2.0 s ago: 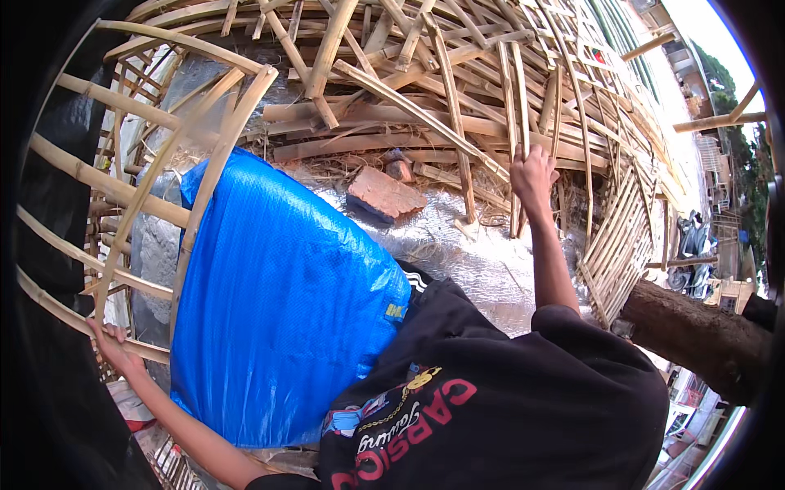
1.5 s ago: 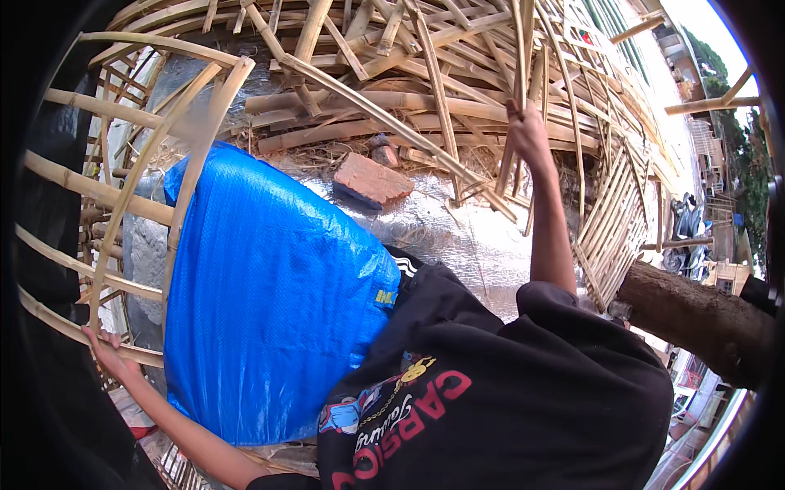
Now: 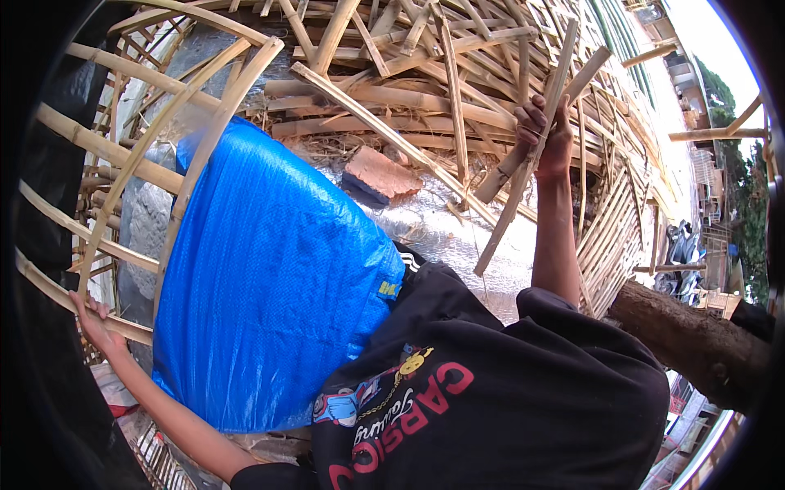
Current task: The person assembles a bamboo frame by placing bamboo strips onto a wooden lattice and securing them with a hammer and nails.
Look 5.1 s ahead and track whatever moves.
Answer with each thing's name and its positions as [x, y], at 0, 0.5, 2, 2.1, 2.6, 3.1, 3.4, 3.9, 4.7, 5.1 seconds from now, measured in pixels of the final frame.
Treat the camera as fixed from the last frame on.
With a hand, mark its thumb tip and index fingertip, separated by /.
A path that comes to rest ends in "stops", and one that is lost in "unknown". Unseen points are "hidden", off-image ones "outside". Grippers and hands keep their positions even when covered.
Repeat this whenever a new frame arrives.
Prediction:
bamboo lattice frame: [129, 162] [126, 165] [68, 152] [71, 148] [73, 149] [85, 149] [77, 148] [78, 151] hidden hidden
long thin bamboo strip: [135, 157] [133, 158] [127, 176] [132, 170] [131, 175] [146, 164] [138, 169] [134, 176] [36, 204] hidden
wide short bamboo strip: [546, 122] [579, 109] [44, 157] hidden hidden hidden hidden [79, 160] hidden hidden
narrow bamboo strip: [535, 149] [471, 134] hidden hidden hidden hidden hidden hidden hidden hidden
left hand: [73, 290]/[85, 294] [72, 292]/[85, 298] [76, 279]/[85, 277] [77, 276]/[86, 273] [73, 280]/[84, 279] [75, 279]/[86, 277] [74, 276]/[85, 274] [75, 275]/[87, 270] unknown
right hand: [565, 96]/[543, 106] [561, 103]/[546, 106] [64, 120]/[64, 108] [72, 103]/[70, 89] unknown

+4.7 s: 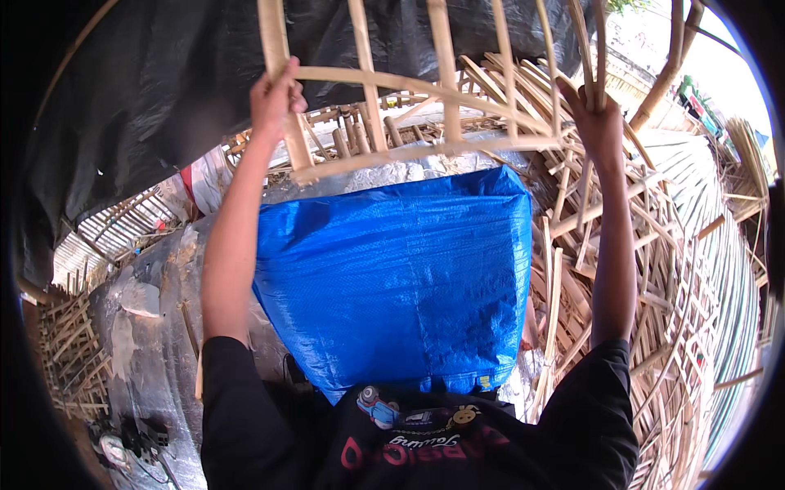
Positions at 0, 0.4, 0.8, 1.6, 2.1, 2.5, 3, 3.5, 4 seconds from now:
bamboo lattice frame: [423, 55] [391, 46] [416, 154] [410, 187] [396, 178] [403, 190] [400, 200] [418, 189] [424, 188]
long thin bamboo strip: [429, 89] [403, 82] [415, 176] [408, 217] [400, 188] [409, 201] [404, 207] [423, 200] [427, 195]
wide short bamboo strip: [600, 67] [518, 60] [529, 155] [533, 171] [523, 155] [519, 165] [514, 162] [546, 173] [531, 169]
pale short bamboo strip: [584, 55] [525, 84] [511, 149] [509, 168] [502, 157] [503, 164] [497, 168] [526, 173] [516, 172]
left hand: [295, 63]/[293, 77] [254, 64]/[256, 75] [315, 167]/[315, 176] [312, 188]/[313, 201] [320, 174]/[320, 190] [331, 193]/[326, 208] [328, 204]/[322, 216] [343, 195]/[331, 209] [343, 201]/[332, 211]
right hand: [557, 88]/[575, 108] [527, 121]/[538, 98] [523, 184]/[529, 174] [528, 207]/[529, 208] [512, 189]/[519, 196] [508, 194]/[516, 201] [505, 190]/[517, 198] [528, 190]/[536, 199] [515, 184]/[524, 197]

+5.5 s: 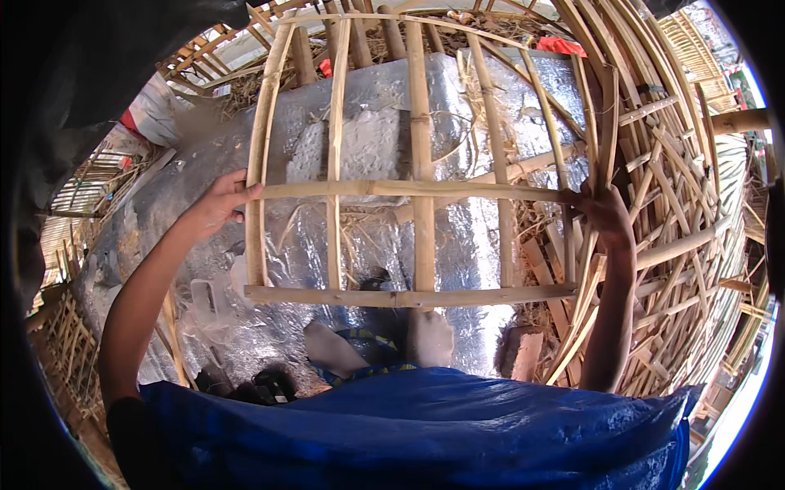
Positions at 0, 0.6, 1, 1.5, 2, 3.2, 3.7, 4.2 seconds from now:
bamboo lattice frame: [411, 165] [403, 159] [401, 166] [397, 161] [393, 160] [419, 162] [414, 157] [453, 155]
long thin bamboo strip: [415, 189] [406, 186] [406, 184] [405, 182] [400, 181] [426, 183] [421, 180] [473, 171]
wide short bamboo strip: [607, 165] [585, 164] [628, 203] [410, 321] [425, 352] stops
pale short bamboo strip: [591, 165] [573, 158] [614, 198] [412, 311] [422, 328] stops
black hammer: [383, 312] [383, 312] [383, 312] [383, 312] [383, 312] [515, 294] [576, 205] [655, 200]
left hand: [264, 186]/[266, 185] [266, 190]/[267, 181] [266, 194]/[258, 196] [266, 190]/[261, 183] [265, 191]/[258, 184] [283, 175]/[276, 176] [282, 178]/[279, 175] [346, 179]/[309, 164]
right hand: [568, 193]/[586, 205] [562, 185]/[567, 193] [581, 239]/[589, 254] [434, 348]/[442, 328] [391, 318]/[410, 308] [493, 292]/[493, 282] [558, 200]/[564, 196] [632, 202]/[639, 198]

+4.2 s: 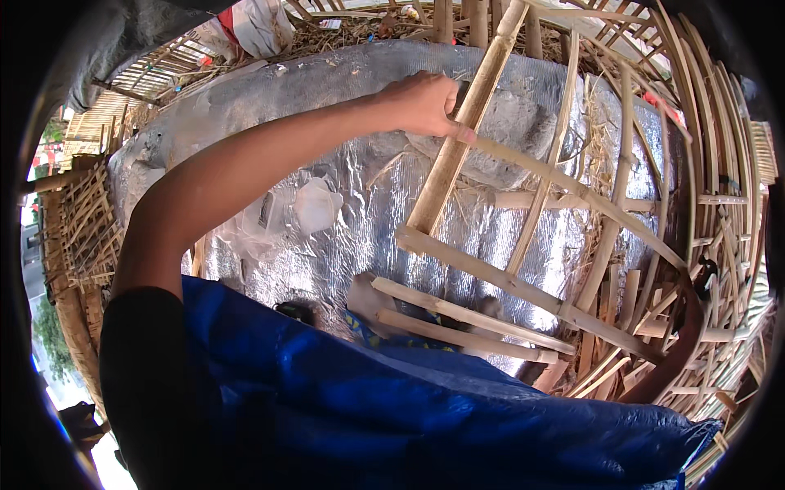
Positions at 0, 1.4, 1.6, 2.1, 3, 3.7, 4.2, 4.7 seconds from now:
bamboo lattice frame: [564, 165] [559, 162] [561, 162] [558, 157] stops
long thin bamboo strip: [577, 187] [565, 184] [566, 185] [558, 177] [554, 176] [556, 185] stops
black hammer: [704, 282] [615, 194] [618, 196] [615, 194] [620, 196] [610, 198] stops
small metal nails: hidden hidden hidden hidden hidden hidden [253, 201] [395, 107]
left hand: [468, 144]/[435, 115] [468, 136]/[445, 127] [469, 136]/[449, 121] [324, 116]/[311, 110] [261, 211]/[256, 204] [251, 208]/[248, 211] [251, 201]/[246, 205] [399, 116]/[390, 117]
right hand: [686, 275]/[691, 274] [600, 195]/[616, 202] [601, 197]/[618, 205] [604, 195]/[617, 206] [605, 199]/[618, 192] [593, 199]/[607, 198] [595, 198]/[608, 198] [598, 198]/[612, 208]

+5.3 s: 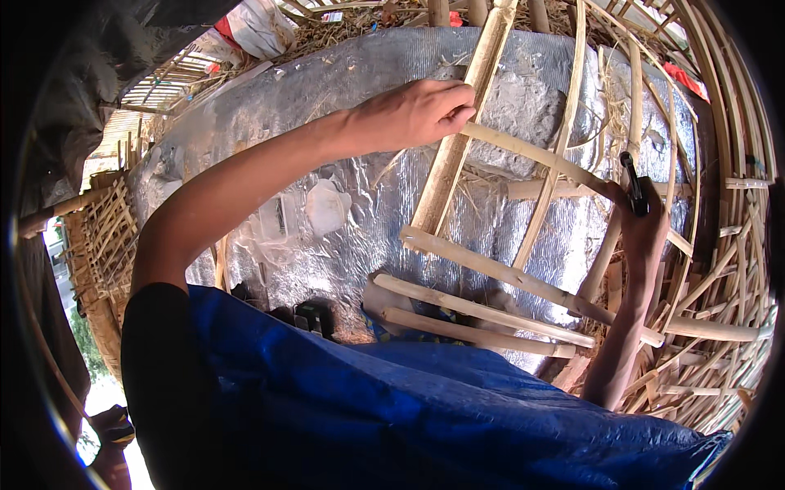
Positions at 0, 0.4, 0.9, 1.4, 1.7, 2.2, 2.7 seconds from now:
long thin bamboo strip: [577, 173] [575, 171] [575, 170] [576, 170] [577, 169] [562, 160] [578, 173]
black hammer: [634, 185] [635, 184] [634, 184] [635, 184] [637, 183] [562, 148] [545, 155]
small metal nails: [464, 108] [460, 111] [454, 112] [445, 115] [460, 118] stops
right hand: [616, 186]/[629, 193] [617, 185]/[629, 193] [616, 184]/[630, 193] [616, 185]/[628, 192] [620, 183]/[634, 191] [549, 161]/[565, 153] [545, 168]/[545, 150]

